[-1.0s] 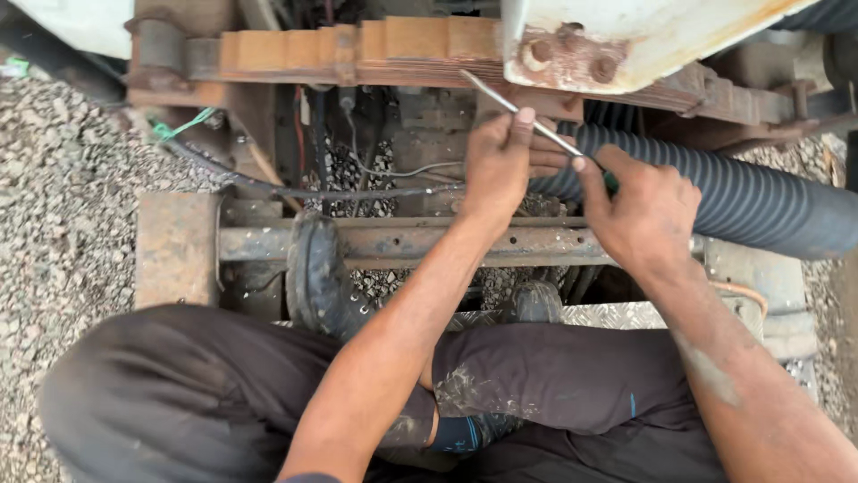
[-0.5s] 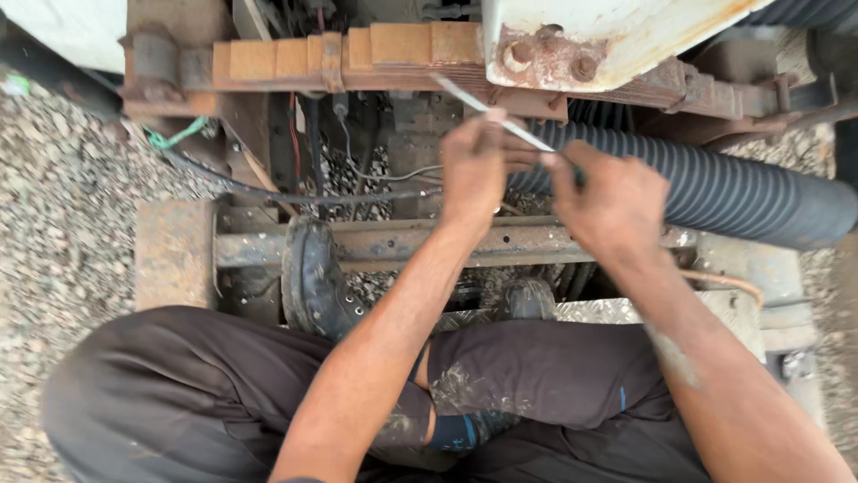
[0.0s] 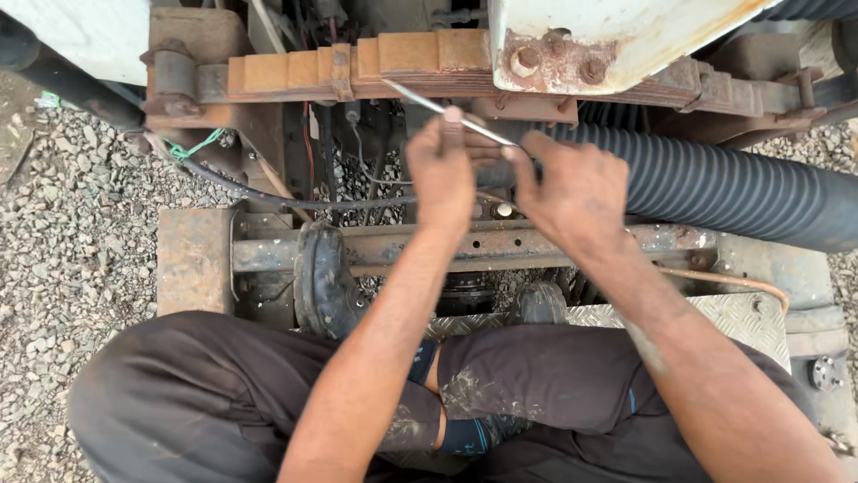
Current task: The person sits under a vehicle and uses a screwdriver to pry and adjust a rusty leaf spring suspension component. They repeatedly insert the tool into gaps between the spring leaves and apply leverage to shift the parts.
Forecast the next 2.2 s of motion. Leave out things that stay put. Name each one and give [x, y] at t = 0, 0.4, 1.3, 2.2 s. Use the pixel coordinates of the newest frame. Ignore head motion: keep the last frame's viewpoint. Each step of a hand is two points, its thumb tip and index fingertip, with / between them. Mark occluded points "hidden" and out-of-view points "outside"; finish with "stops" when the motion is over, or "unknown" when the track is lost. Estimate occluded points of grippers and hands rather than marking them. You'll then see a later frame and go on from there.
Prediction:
green-handled screwdriver: [499, 138] [517, 149] [456, 215] [437, 181]
left hand: [463, 108]/[493, 128] [480, 120]/[501, 134] [447, 107]/[458, 151] [436, 86]/[442, 133]
right hand: [521, 147]/[536, 155] [535, 163]/[550, 166] [460, 194]/[441, 228] [446, 164]/[424, 191]

